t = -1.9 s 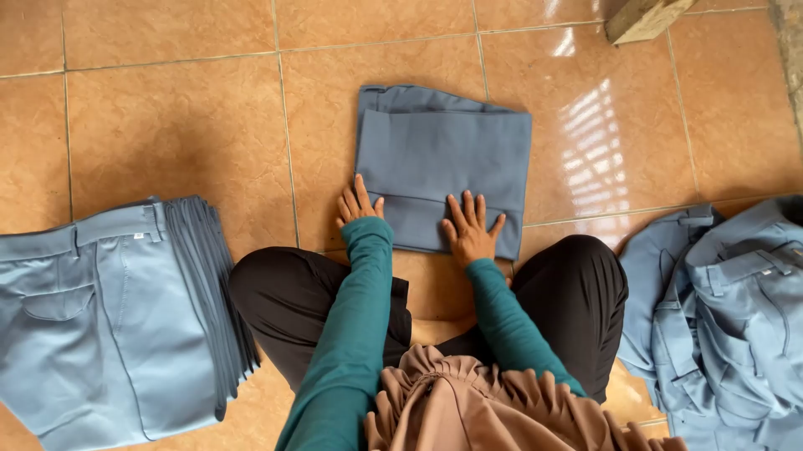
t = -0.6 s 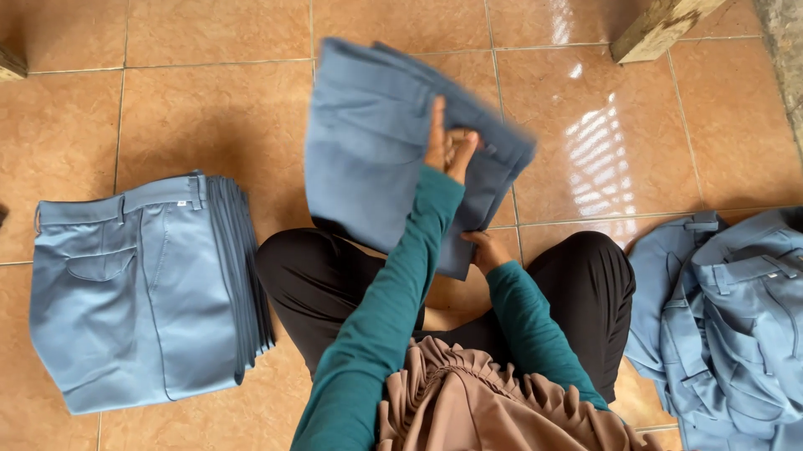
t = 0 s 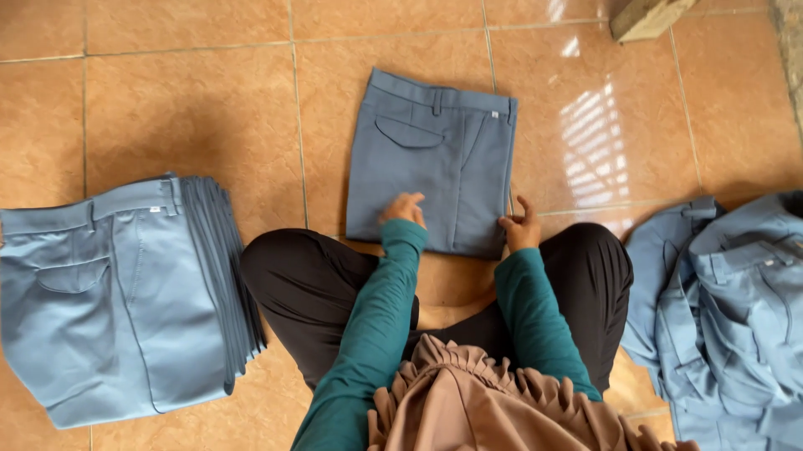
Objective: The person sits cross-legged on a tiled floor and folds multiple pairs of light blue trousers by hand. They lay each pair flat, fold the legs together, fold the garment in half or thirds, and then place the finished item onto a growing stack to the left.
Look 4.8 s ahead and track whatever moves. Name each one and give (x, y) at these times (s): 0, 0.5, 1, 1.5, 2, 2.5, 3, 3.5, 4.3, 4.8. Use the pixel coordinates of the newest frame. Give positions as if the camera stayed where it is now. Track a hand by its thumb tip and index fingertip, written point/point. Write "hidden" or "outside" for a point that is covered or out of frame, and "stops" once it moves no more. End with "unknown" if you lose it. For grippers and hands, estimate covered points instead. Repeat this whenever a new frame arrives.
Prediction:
light blue trousers: (432, 165) (439, 164) (436, 164) (437, 164) (444, 157) (444, 152) (444, 162) (442, 157) (120, 297) (126, 295)
left hand: (419, 208)/(423, 196) (351, 189)/(349, 193) (351, 183)/(348, 181) (367, 146)/(350, 137) (387, 137)/(374, 112) (426, 150)/(419, 127) (396, 157)/(356, 148) (389, 144)/(372, 149) (46, 301)/(15, 316) (73, 308)/(12, 321)
right hand: (501, 219)/(519, 197) (505, 210)/(510, 208) (510, 188)/(513, 193) (509, 146)/(513, 154) (517, 144)/(537, 132) (477, 145)/(497, 128) (495, 167)/(518, 153) (482, 149)/(495, 146) (162, 282)/(179, 259) (189, 277)/(198, 255)

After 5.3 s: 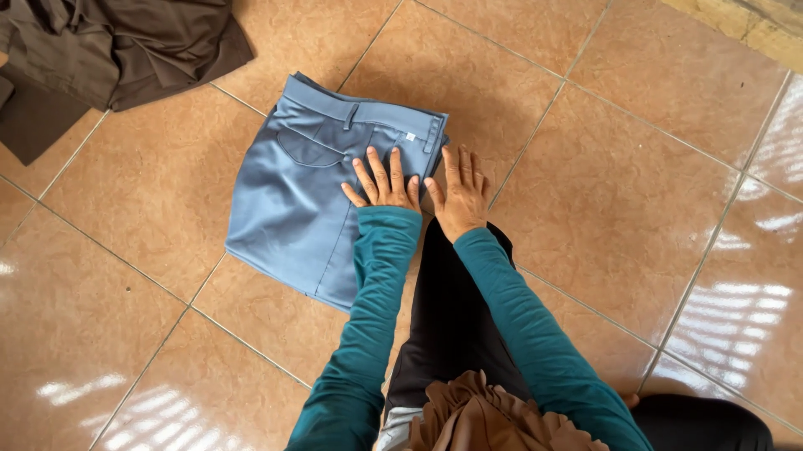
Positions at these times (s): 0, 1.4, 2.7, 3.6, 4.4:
left hand: (411, 177)/(393, 149) (550, 238)/(539, 212) outside (676, 353)/(701, 349) outside
right hand: (429, 180)/(446, 148) (549, 238)/(573, 217) outside outside outside

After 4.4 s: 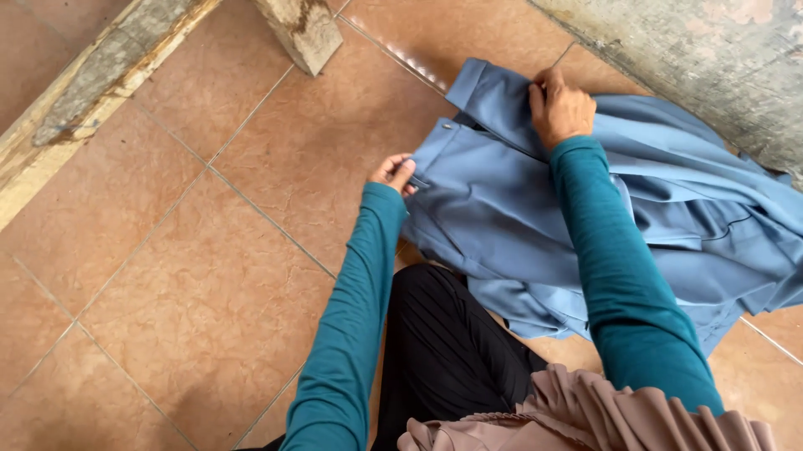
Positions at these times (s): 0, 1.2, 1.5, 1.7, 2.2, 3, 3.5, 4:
light blue trousers: (583, 194) (461, 209) (398, 229) (363, 242) (339, 243) (240, 302) (226, 316) (225, 331)
left hand: (412, 162)/(411, 156) (224, 289)/(194, 297) (159, 367)/(144, 392) (127, 445)/outside (294, 320)/(273, 302) (276, 337)/(251, 321) (248, 375)/(224, 364) (275, 339)/(247, 325)
right hand: (534, 89)/(543, 85) (324, 317)/(306, 291) (315, 341)/(284, 331) (320, 339)/(288, 334) (325, 340)/(290, 334) (330, 341)/(289, 337) (347, 312)/(314, 303) (371, 226)/(382, 209)

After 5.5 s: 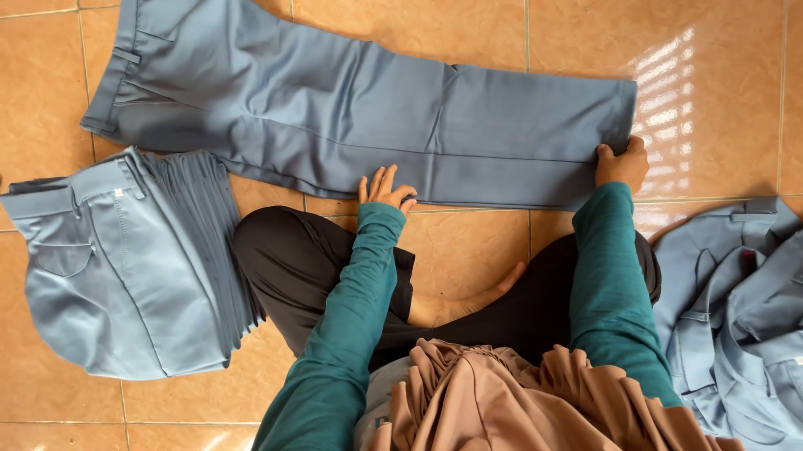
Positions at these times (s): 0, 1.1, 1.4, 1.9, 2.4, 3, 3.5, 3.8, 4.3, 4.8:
light blue trousers: (358, 119) (359, 121) (396, 112) (450, 139) (364, 118) (361, 122) (364, 116) (370, 121) (364, 121) (369, 130)
left hand: (414, 201)/(411, 195) (454, 210)/(437, 164) (484, 215)/(463, 168) (538, 246)/(534, 201) (515, 247)/(518, 230) (389, 153)/(369, 129) (383, 166)/(365, 144) (405, 169)/(398, 140) (444, 153)/(431, 124) (416, 188)/(390, 158)
right hand: (603, 145)/(625, 140) (596, 155)/(621, 160) (692, 155)/(705, 157) (796, 146)/(788, 118) (412, 117)/(422, 102) (553, 155)/(566, 143) (540, 160)/(553, 148) (556, 159)/(584, 138) (523, 139)/(540, 115) (540, 176)/(569, 151)

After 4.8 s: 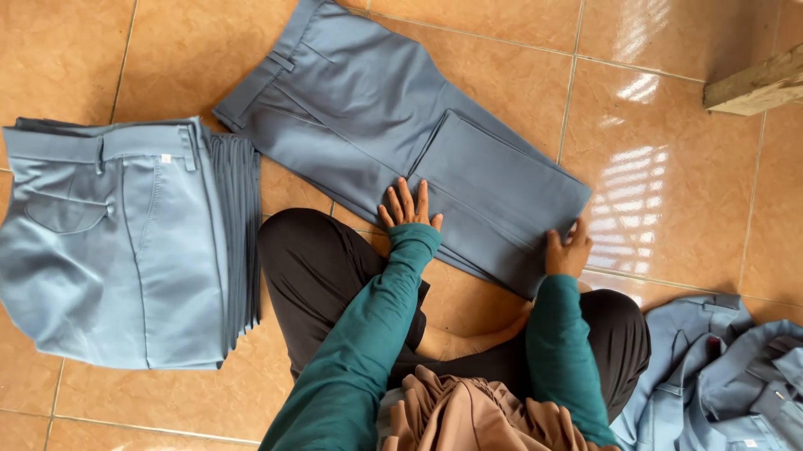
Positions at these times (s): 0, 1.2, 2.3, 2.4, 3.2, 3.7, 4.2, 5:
light blue trousers: (408, 153) (445, 163) (485, 203) (471, 199) (491, 202) (478, 203) (480, 207) (474, 178)
left hand: (439, 217)/(424, 183) (468, 247)/(468, 214) (502, 281)/(474, 286) (497, 283)/(473, 286) (410, 184)/(397, 170) (397, 198)/(368, 177) (410, 213)/(396, 212) (552, 164)/(540, 125)
right hand: (549, 231)/(579, 215) (588, 257)/(605, 242) (575, 154)/(647, 111) (513, 153)/(557, 112) (486, 247)/(499, 225) (483, 244)/(495, 221) (439, 279)/(471, 235) (476, 272)/(489, 244)

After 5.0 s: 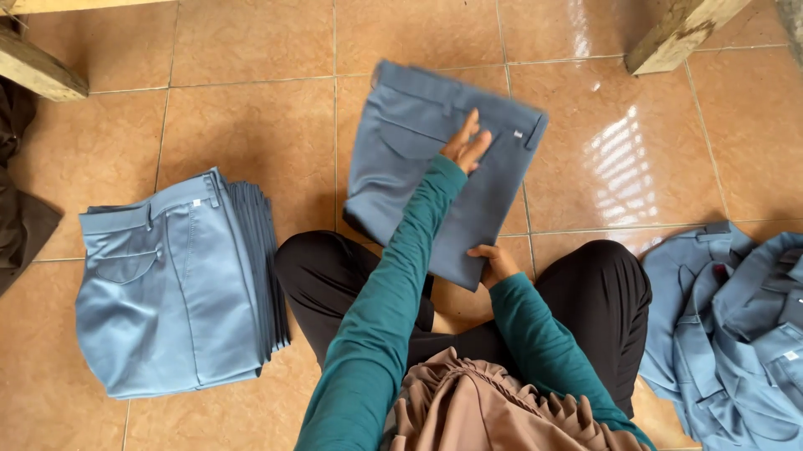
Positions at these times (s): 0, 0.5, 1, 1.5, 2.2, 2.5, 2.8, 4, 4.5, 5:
light blue trousers: (439, 169) (450, 182) (458, 179) (460, 179) (457, 180) (454, 180) (462, 176) (460, 184) stops
left hand: (490, 134)/(475, 111) (363, 196)/(364, 200) (387, 180)/(387, 181) (393, 186)/(392, 188) (394, 197)/(373, 209) (395, 219)/(372, 222) (396, 212)/(370, 222) (372, 261)/(362, 238) (460, 210)/(453, 186) (437, 183)/(427, 156)
right hand: (467, 250)/(476, 229) (509, 239)/(515, 216) (518, 232)/(526, 220) (516, 231)/(525, 221) (517, 233)/(522, 233) (506, 234)/(516, 235) (523, 222)/(532, 225) (525, 225)/(540, 206) (487, 200)/(505, 183) (485, 188)/(505, 167)

